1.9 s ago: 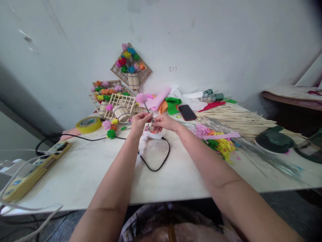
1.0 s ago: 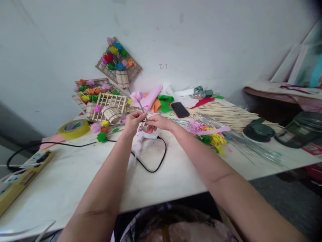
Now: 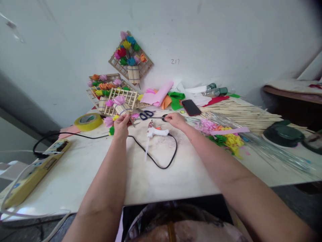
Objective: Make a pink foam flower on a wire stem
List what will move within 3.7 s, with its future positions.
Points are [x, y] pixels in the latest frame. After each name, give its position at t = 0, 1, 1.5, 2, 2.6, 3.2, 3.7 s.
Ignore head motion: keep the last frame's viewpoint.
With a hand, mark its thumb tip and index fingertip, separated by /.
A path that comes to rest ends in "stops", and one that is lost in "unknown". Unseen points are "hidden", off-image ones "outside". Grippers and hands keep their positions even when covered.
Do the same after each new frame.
pink foam flower on wire stem: [121, 102] [133, 106] [139, 111] [137, 112] [137, 107] [135, 116] [135, 115]
left hand: [131, 114]/[130, 116] [140, 117]/[138, 121] [139, 122]/[138, 124] [139, 123]/[137, 125] [138, 119]/[138, 121] [137, 124]/[136, 125] [136, 123]/[132, 124]
right hand: [166, 119]/[165, 119] [164, 120]/[163, 120] [167, 120]/[166, 121] [168, 120]/[166, 121] [168, 120]/[167, 121] [165, 112]/[164, 110] [163, 106]/[167, 102]

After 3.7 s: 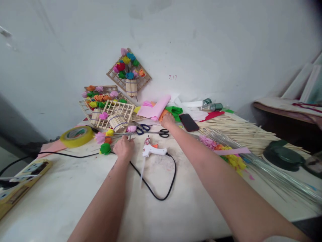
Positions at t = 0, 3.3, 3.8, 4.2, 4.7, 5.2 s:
large folded orange sheet: [163, 116] hidden [163, 102] [164, 100] [158, 113] [154, 114]
light pink folded sheet: [155, 108] hidden [149, 109] stops
left hand: [132, 139]/[127, 139] [133, 137]/[129, 136] [133, 136]/[130, 134] [141, 128]/[140, 131] [156, 111]/[161, 116] [154, 122]/[154, 118]

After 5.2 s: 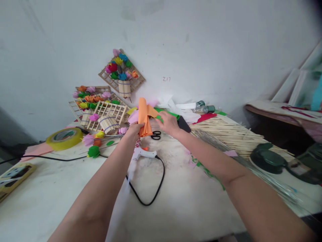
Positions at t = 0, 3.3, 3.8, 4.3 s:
green sheet: [169, 114] hidden [160, 115] [166, 113]

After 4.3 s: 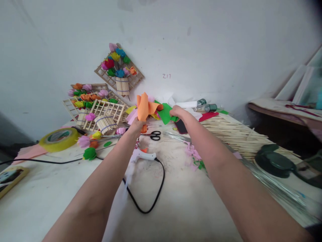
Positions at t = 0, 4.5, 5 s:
large folded orange sheet: hidden [206, 78] [192, 105]
green sheet: [167, 113] [196, 120] [196, 120]
light pink folded sheet: [132, 116] [148, 106] [147, 107]
right hand: [170, 117]/[170, 117] [207, 97]/[208, 96] [197, 115]/[198, 115]

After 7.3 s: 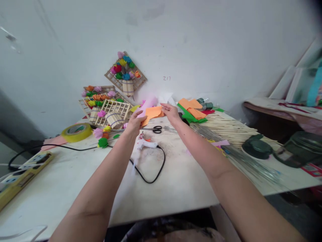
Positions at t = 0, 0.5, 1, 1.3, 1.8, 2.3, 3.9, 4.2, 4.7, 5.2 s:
small orange sheet: [152, 114] [155, 115] [158, 117] [155, 118] [179, 115] [196, 113] stops
yellow folded sheet: [157, 113] [157, 113] [157, 113] [157, 113] [157, 113] [157, 113] [157, 113] [157, 113] [156, 110] [156, 104]
left hand: [148, 118]/[144, 112] [146, 111]/[146, 107] [155, 119]/[152, 119] [152, 116]/[147, 116] [152, 113]/[149, 113] [150, 117]/[147, 117] [147, 124]/[146, 125] stops
right hand: [161, 110]/[159, 104] [160, 117]/[159, 115] [161, 116]/[159, 114] [158, 116]/[157, 114] unknown

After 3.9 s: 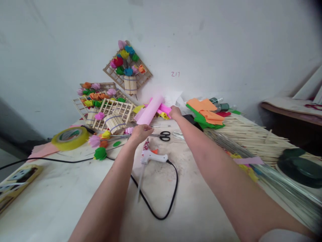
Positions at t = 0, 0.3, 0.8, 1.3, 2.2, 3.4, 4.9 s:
light pink folded sheet: [149, 110] [149, 110] [149, 110] [149, 110] [158, 109] [171, 106] [178, 117]
yellow folded sheet: [164, 116] [164, 116] [163, 112] [165, 106] [163, 116] [151, 124] [136, 112]
right hand: [171, 113]/[171, 109] [172, 110]/[169, 108] [167, 111]/[169, 111] [176, 99]/[175, 101] [157, 126]/[158, 125] [182, 113]/[183, 111] [155, 160]/[156, 153]

